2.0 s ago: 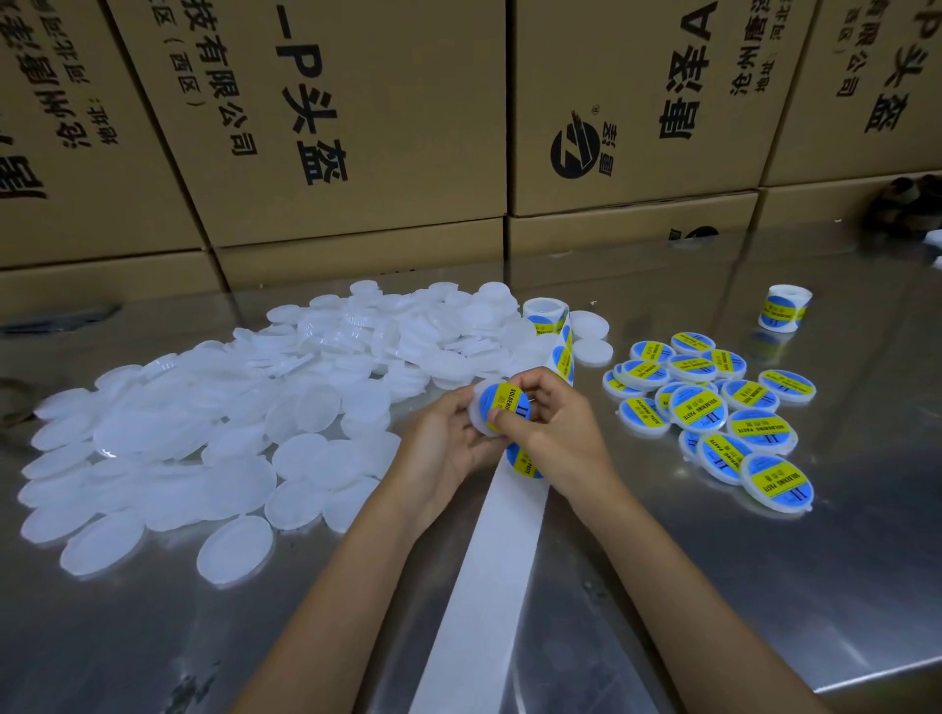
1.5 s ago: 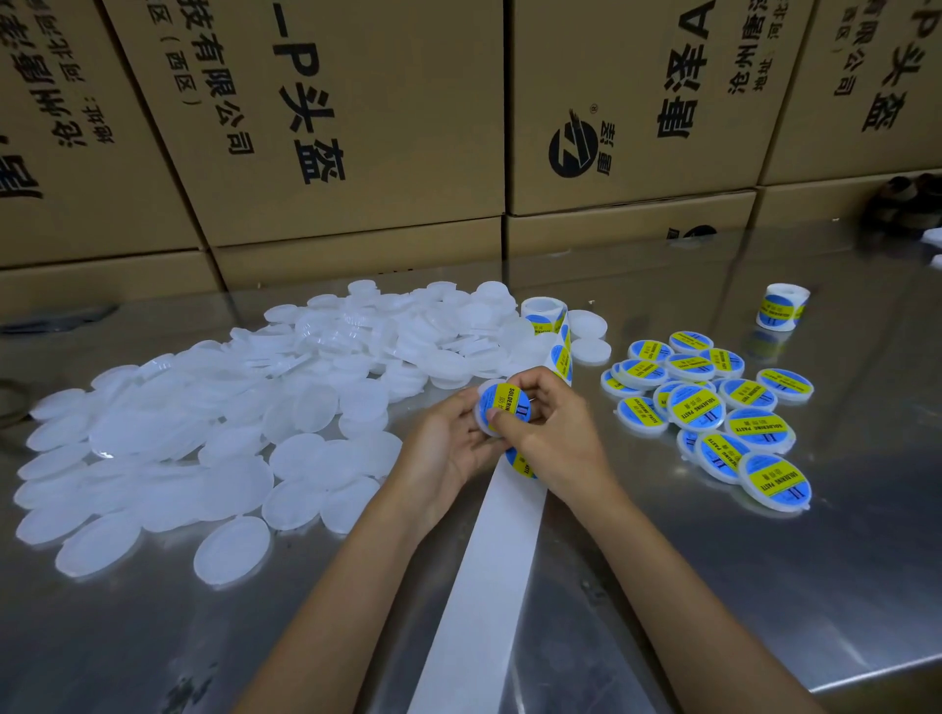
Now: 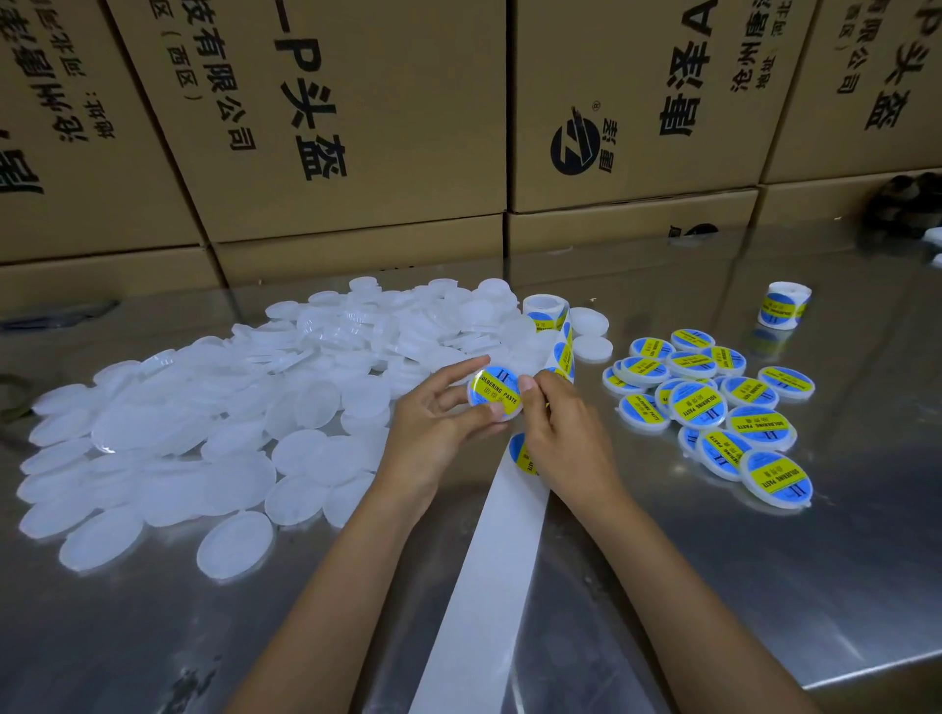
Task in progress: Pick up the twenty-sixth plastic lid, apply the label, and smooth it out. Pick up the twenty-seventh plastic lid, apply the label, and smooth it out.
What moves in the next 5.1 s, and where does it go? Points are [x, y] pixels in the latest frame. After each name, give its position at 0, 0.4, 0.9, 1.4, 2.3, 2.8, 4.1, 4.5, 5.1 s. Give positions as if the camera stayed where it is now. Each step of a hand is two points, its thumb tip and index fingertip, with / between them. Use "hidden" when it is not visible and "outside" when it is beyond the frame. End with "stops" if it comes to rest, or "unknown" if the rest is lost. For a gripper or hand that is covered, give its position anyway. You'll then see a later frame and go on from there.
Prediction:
white plastic lid: [495, 392] [492, 394] [499, 395] [484, 402] [475, 408] [500, 401] [601, 382] stops
white plastic lid: hidden hidden hidden hidden hidden hidden hidden [406, 413] [486, 417]
label backing strip: [503, 537] [503, 537] [503, 537] [503, 537] [503, 537] [503, 537] [466, 522] [497, 529] [505, 535]
left hand: [503, 406]/[487, 358] [482, 387]/[483, 361] [514, 409]/[502, 363] [468, 374]/[478, 374] [478, 375]/[476, 385] [505, 405]/[500, 367] [415, 430]/[417, 406] [419, 416]/[413, 376] [477, 404]/[483, 404]
right hand: [525, 379]/[532, 412] [486, 389]/[525, 426] [518, 384]/[511, 419] [475, 402]/[513, 434] [473, 407]/[514, 440] [522, 371]/[533, 423] [530, 419]/[527, 425] [517, 413]/[518, 409] [499, 407]/[497, 389]

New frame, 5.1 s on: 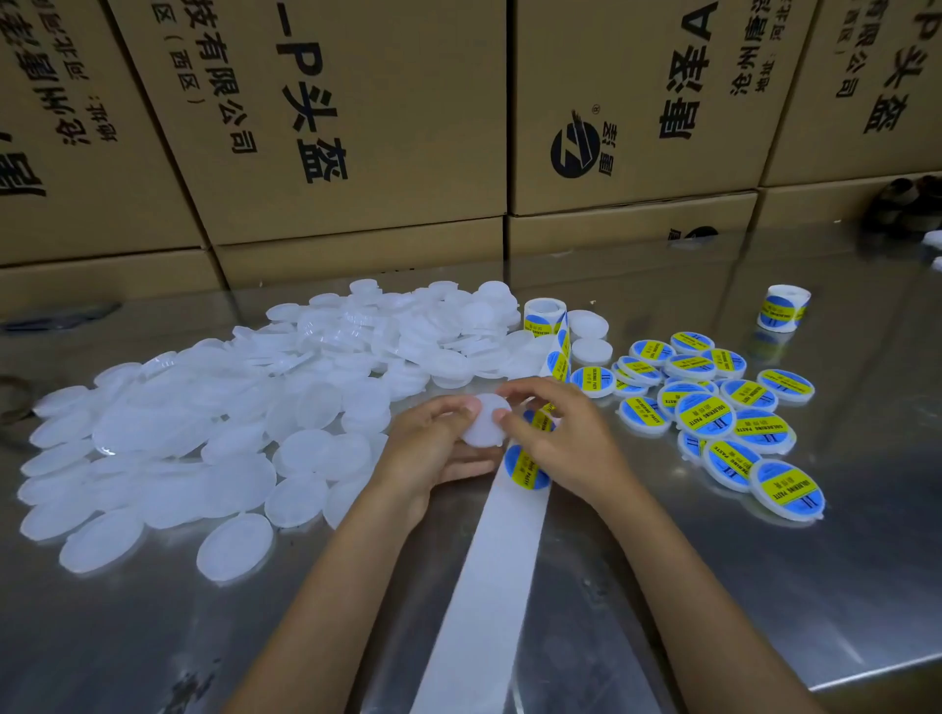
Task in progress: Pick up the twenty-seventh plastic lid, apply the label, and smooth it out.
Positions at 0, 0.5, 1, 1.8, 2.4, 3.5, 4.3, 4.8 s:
white plastic lid: [486, 420] [478, 403] [473, 394] [480, 399] [473, 399] [510, 404] [499, 387] [495, 396]
label backing strip: [505, 537] [463, 535] [474, 536] [510, 538] [530, 538] stops
round blue and yellow label: [527, 467] [497, 465] [497, 462] [506, 447] [524, 393] [512, 404] [498, 387] [494, 396]
left hand: [477, 407]/[483, 407] [472, 401]/[468, 384] [461, 395]/[475, 376] [470, 396]/[480, 376] [462, 398]/[480, 383] [487, 390]/[523, 393] [473, 383]/[510, 381] [511, 413]/[491, 362]
right hand: [499, 410]/[497, 391] [500, 470]/[502, 431] [497, 470]/[500, 437] [512, 452]/[506, 432] [520, 395]/[525, 381] [499, 406]/[518, 394] [484, 397]/[533, 414] [519, 384]/[538, 425]

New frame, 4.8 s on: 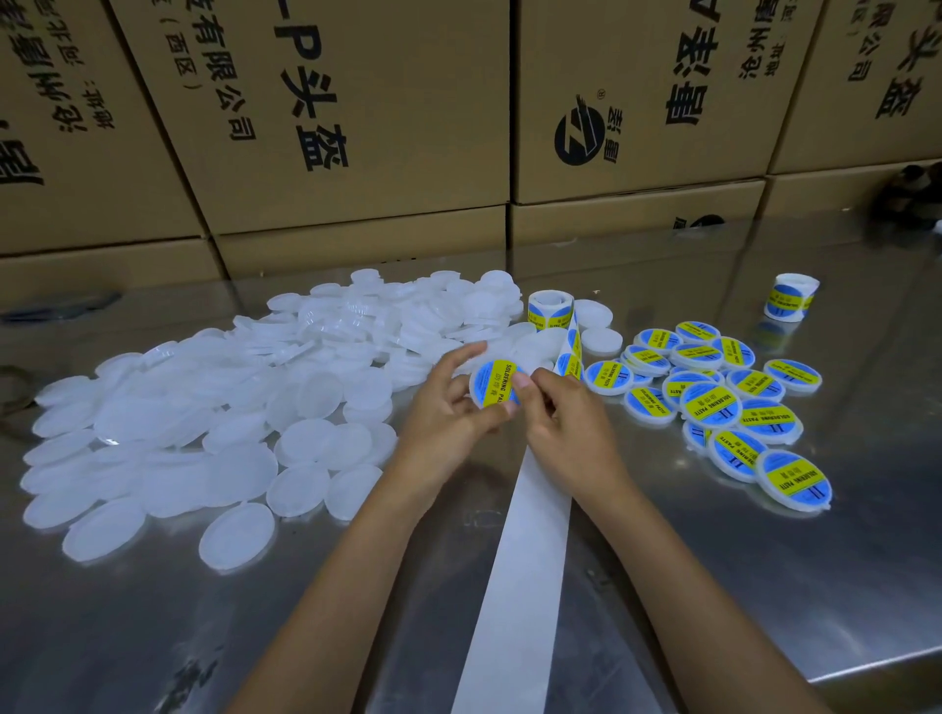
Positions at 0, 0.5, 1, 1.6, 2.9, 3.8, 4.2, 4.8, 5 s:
white plastic lid: [497, 386] [495, 383] [498, 399] [501, 404] [503, 384] [489, 387] [517, 367] [593, 369] [617, 370]
round blue and yellow label: [497, 384] [495, 383] [498, 399] [501, 404] [503, 384] [489, 387] [517, 367] [593, 369] [617, 370]
left hand: [514, 403]/[494, 351] [479, 366]/[492, 361] [506, 376]/[509, 370] [512, 371]/[509, 392] [491, 374]/[499, 360] [489, 376]/[491, 367] [465, 366]/[483, 364] [466, 397]/[478, 379] [466, 397]/[480, 381]
right hand: [522, 373]/[541, 415] [522, 365]/[522, 407] [522, 358]/[502, 399] [521, 355]/[510, 404] [504, 373]/[543, 419] [502, 386]/[525, 421] [527, 368]/[546, 413] [667, 360]/[651, 366] [647, 361]/[632, 358]

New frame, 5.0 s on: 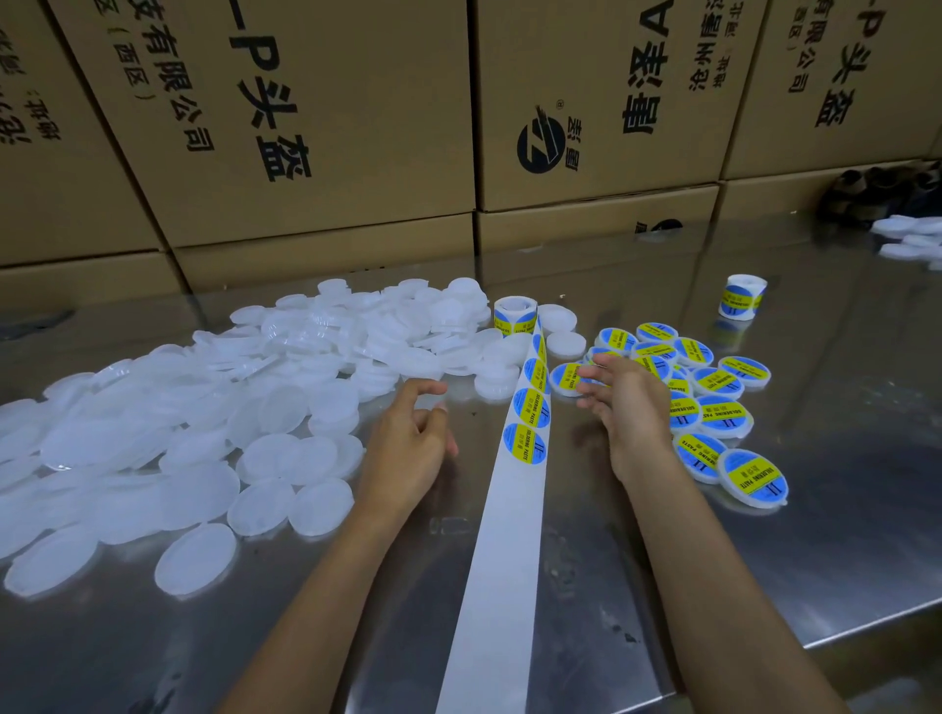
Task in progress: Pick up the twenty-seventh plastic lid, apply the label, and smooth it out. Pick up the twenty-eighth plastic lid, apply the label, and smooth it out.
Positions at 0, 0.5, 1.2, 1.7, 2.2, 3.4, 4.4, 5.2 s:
white plastic lid: [574, 373] [630, 372] stops
white plastic lid: [565, 345] [565, 345] [565, 342] [458, 354] [442, 383] [433, 391] [455, 396] [466, 396]
label backing strip: [511, 530] [511, 530] [511, 530] [511, 530] [514, 527] [469, 527] [522, 526] [522, 526]
round blue and yellow label: [574, 373] [630, 372] stops
round blue and yellow label: [524, 443] [524, 443] [524, 443] [524, 443] [519, 448] [481, 448] [465, 392] [470, 394]
left hand: [432, 406]/[445, 389] [435, 415]/[456, 405] [437, 402]/[457, 398] [420, 355]/[451, 361] [431, 377]/[438, 356] [439, 404]/[437, 361] [423, 373]/[458, 366] [452, 376]/[471, 365]
right hand: [606, 363]/[593, 361] [591, 377]/[582, 363] [560, 343]/[582, 322] [460, 375]/[479, 322] [518, 432]/[513, 394] [482, 448]/[480, 432] [457, 398]/[467, 388] [455, 400]/[473, 391]

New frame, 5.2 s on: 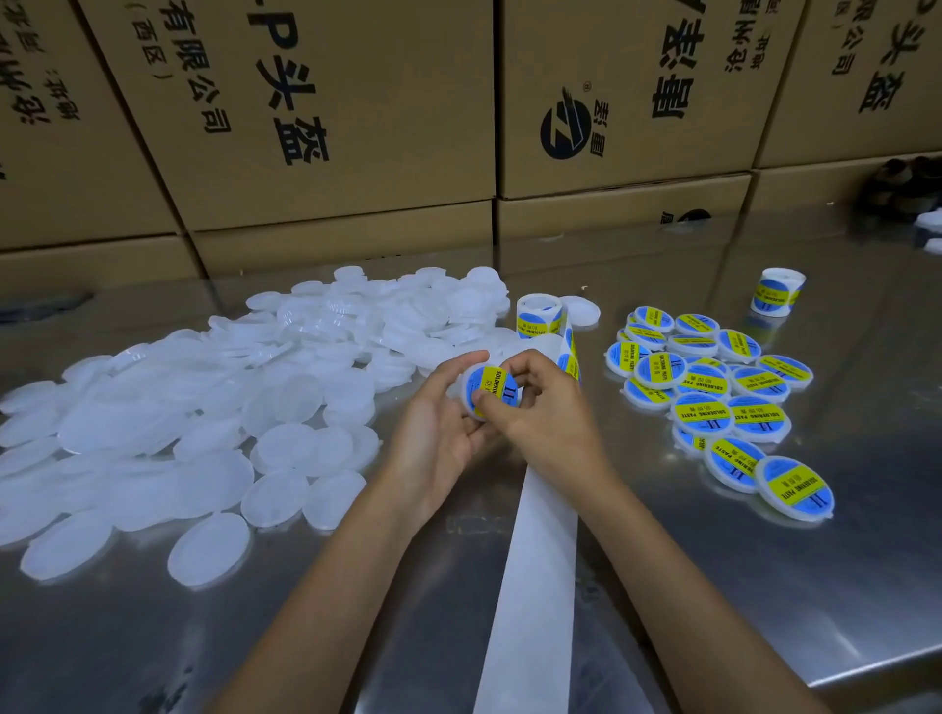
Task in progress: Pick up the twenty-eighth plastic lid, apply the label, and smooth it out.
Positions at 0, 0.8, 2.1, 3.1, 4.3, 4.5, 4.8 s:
white plastic lid: [487, 390] [488, 380] [484, 396] [489, 393] [472, 389] [472, 391] [467, 399]
round blue and yellow label: [492, 389] [490, 378] [484, 396] [489, 393] [472, 389] [472, 391] [467, 399]
left hand: [472, 368]/[492, 357] [470, 367]/[487, 347] [492, 384]/[478, 366] [487, 381]/[482, 357] [467, 373]/[469, 359] [459, 364]/[465, 366] [463, 364]/[448, 382]
right hand: [475, 394]/[494, 385] [471, 382]/[525, 417] [513, 370]/[513, 415] [504, 365]/[522, 410] [473, 391]/[512, 431] [474, 393]/[517, 433] [480, 388]/[513, 431]

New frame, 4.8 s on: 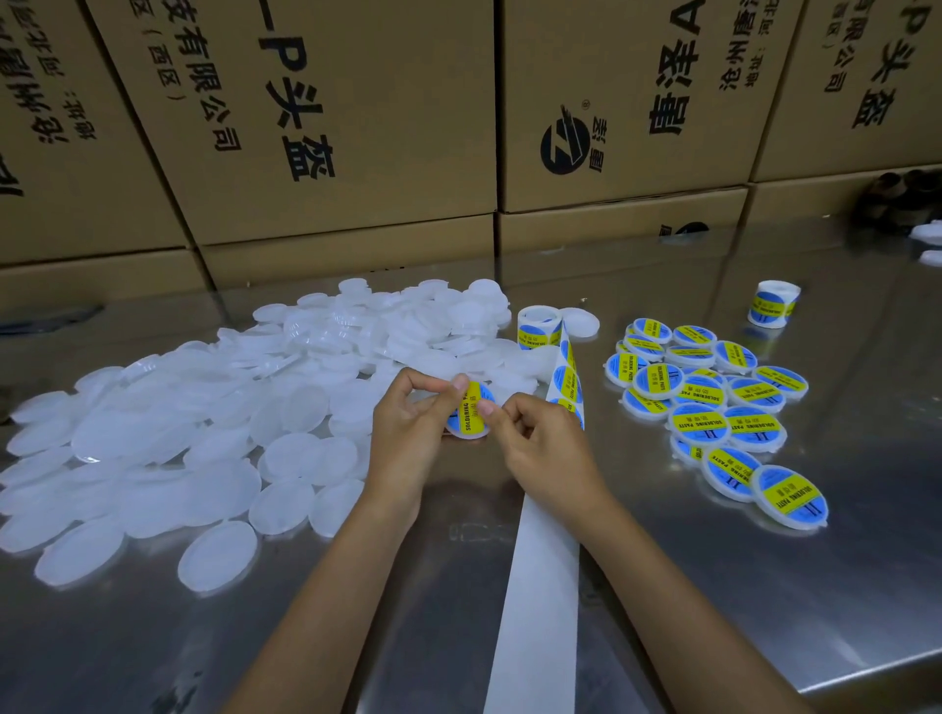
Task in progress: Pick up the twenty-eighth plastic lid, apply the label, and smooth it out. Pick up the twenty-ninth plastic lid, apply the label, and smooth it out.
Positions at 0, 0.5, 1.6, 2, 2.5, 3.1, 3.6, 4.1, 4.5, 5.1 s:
white plastic lid: [469, 409] [608, 352] [602, 391] stops
white plastic lid: hidden [512, 392] [493, 416] [460, 414] [474, 378] [486, 392] [498, 395] [522, 397] [525, 398] [520, 382]
label backing strip: [546, 542] [546, 542] [521, 527] [488, 522] [481, 527] [515, 530] [547, 533] stops
round blue and yellow label: [469, 409] [608, 352] [603, 390] stops
round blue and yellow label: hidden [556, 449] [556, 449] [522, 441] [509, 447] [509, 435] [539, 395] [543, 398] [544, 399] [533, 382]
left hand: [465, 376]/[451, 392] [460, 404]/[476, 386] [497, 418]/[474, 402] [466, 422]/[443, 395] [462, 385]/[471, 371] [473, 392]/[494, 379] [483, 392]/[509, 386] [500, 395]/[525, 384] [502, 395]/[530, 386] [495, 391]/[523, 378]
right hand: [482, 399]/[514, 440] [612, 365]/[586, 384] [547, 409]/[543, 393] [503, 429]/[521, 400] [494, 468]/[508, 420] [503, 452]/[499, 426] [516, 399]/[522, 391] [516, 396]/[528, 389] [516, 395]/[532, 391] [507, 388]/[550, 407]

